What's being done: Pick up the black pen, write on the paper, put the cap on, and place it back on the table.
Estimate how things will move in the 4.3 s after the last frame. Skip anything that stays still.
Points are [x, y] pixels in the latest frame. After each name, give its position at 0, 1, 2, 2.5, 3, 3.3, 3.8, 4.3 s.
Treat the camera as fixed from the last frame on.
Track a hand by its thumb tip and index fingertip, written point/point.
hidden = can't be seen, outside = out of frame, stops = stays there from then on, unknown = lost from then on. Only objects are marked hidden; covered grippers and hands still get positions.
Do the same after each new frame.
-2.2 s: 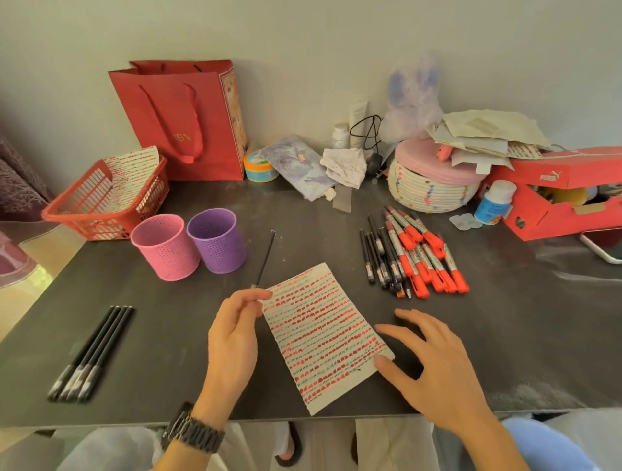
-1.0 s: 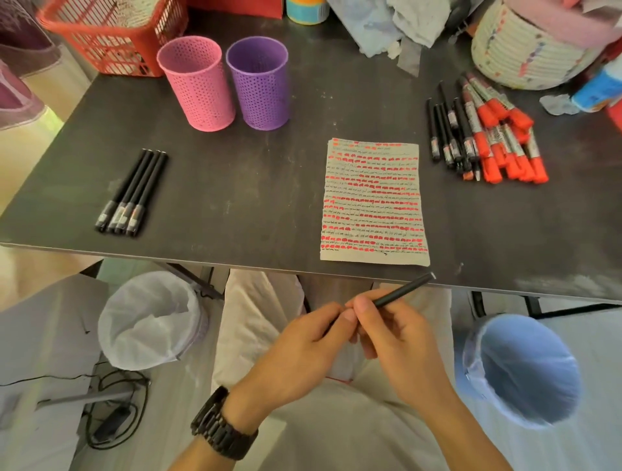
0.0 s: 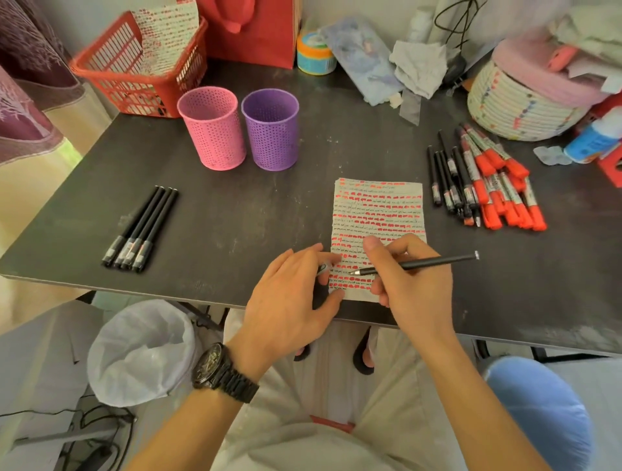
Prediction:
black pen: [416, 263] [403, 272] [403, 274] [428, 266] [426, 363] [404, 403] [407, 390] [383, 391]
left hand: [342, 292]/[336, 256] [338, 291]/[333, 257] [339, 290]/[333, 262] [339, 290]/[337, 265] [305, 346]/[316, 376] [321, 376]/[326, 380] [324, 374]/[333, 367] [341, 382]/[345, 369]
right hand: [370, 237]/[378, 264] [371, 259]/[378, 279] [373, 260]/[383, 281] [396, 234]/[401, 265] [409, 361]/[399, 358] [381, 391]/[387, 406] [384, 381]/[385, 389] [370, 383]/[368, 391]

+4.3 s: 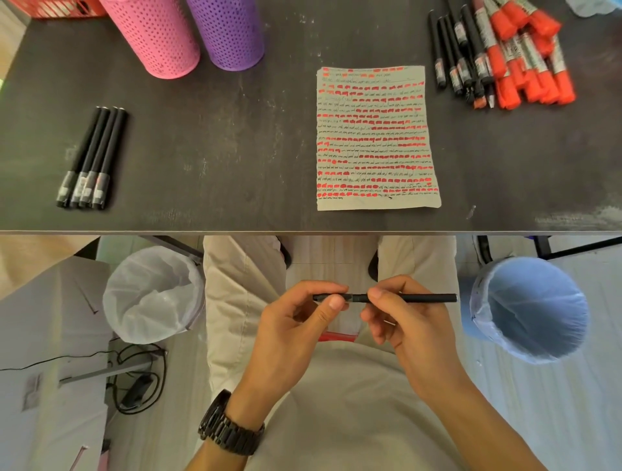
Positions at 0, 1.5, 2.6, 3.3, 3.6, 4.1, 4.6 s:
black pen: [385, 297] [345, 263] [65, 149] [75, 155] stops
left hand: [339, 294]/[343, 281] [299, 271]/[299, 251] [37, 173]/[45, 176] [42, 175]/[54, 177] [38, 169]/[51, 174] [289, 100]/[294, 75] [448, 55]/[421, 58]
right hand: [371, 291]/[369, 299] [325, 262]/[318, 271] [190, 190]/[193, 158] [193, 191]/[194, 163] [193, 190]/[192, 162] [451, 126]/[451, 96] [462, 148]/[468, 125]

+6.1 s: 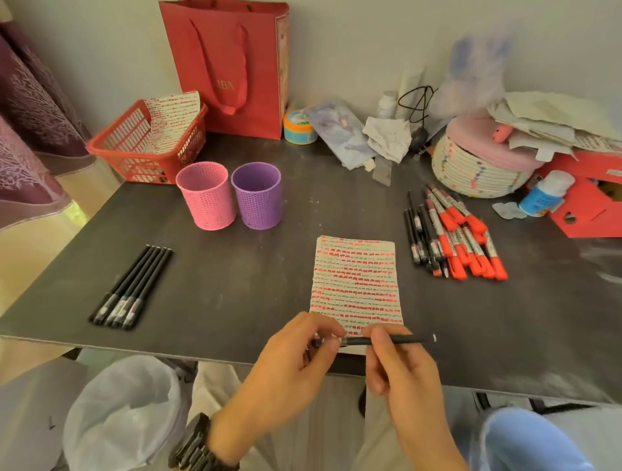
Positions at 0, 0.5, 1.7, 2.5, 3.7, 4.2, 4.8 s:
black pen: [379, 340] [380, 372] [383, 321] [380, 321] [396, 319] [408, 396] [389, 434]
left hand: [336, 341]/[346, 336] [363, 384]/[346, 418] [320, 342]/[320, 315] [320, 342]/[321, 313] [320, 341]/[318, 322] [273, 374]/[299, 375] [308, 437]/[312, 419]
right hand: [377, 333]/[359, 335] [372, 365]/[355, 372] [352, 307]/[361, 331] [351, 308]/[357, 331] [368, 293]/[369, 318] [397, 394]/[385, 389] [373, 425]/[372, 438]

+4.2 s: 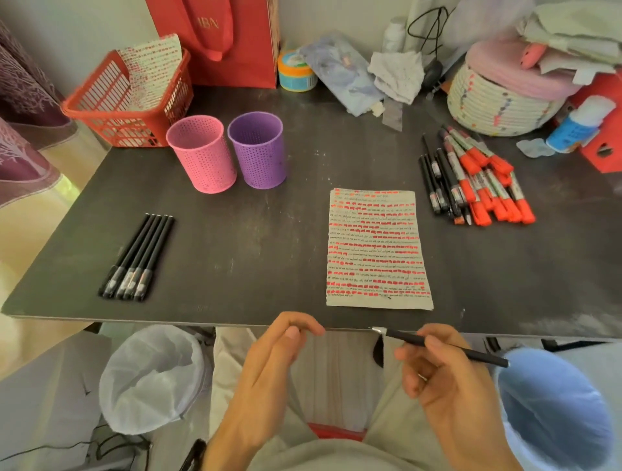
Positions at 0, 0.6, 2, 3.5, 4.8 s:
black pen: [440, 347] [418, 380] [382, 385] [132, 250] [117, 248]
left hand: [297, 334]/[323, 334] [336, 391]/[339, 374] [350, 397]/[356, 373] [90, 268]/[104, 258] [367, 214]/[366, 201]
right hand: [427, 345]/[416, 342] [400, 375]/[402, 388] [368, 387]/[360, 383] [233, 298]/[236, 283] [435, 241]/[434, 217]

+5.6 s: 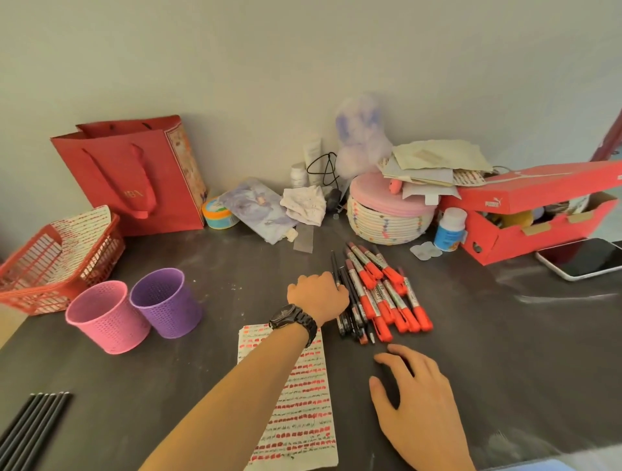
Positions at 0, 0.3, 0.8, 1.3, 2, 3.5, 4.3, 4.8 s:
black pen: [340, 316] [338, 300] [302, 393] outside [343, 446] [302, 417] stops
left hand: [339, 283]/[328, 293] [337, 277]/[321, 296] [263, 452]/[260, 438] outside outside [241, 465]/[238, 418] stops
right hand: [366, 378]/[370, 353] [368, 380]/[371, 357] [334, 399]/[338, 383] outside [326, 407]/[332, 431] [272, 407]/[279, 434] stops

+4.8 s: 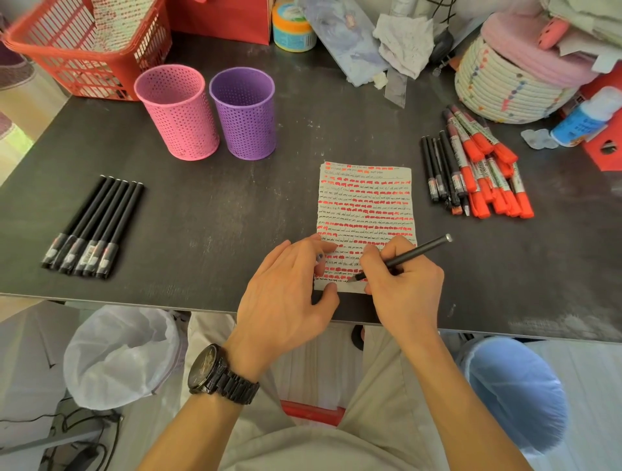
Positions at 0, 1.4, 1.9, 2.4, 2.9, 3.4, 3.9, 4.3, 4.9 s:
black pen: [402, 257] [408, 257] [398, 259] [364, 266] [352, 259] [12, 163] [53, 212] [51, 220] [51, 220]
left hand: [333, 285]/[328, 246] [291, 237]/[312, 232] [314, 255]/[318, 241] [323, 270]/[328, 251] [317, 271]/[325, 256] [38, 215]/[36, 199] [53, 229]/[55, 226] [53, 234]/[53, 231] [187, 194]/[184, 184]
right hand: [369, 245]/[375, 269] [397, 259]/[385, 245] [390, 255]/[384, 248] [359, 264]/[356, 258] [347, 260]/[345, 254] [199, 284]/[196, 255] [210, 283]/[206, 264] [210, 283]/[205, 267] [272, 252]/[258, 234]

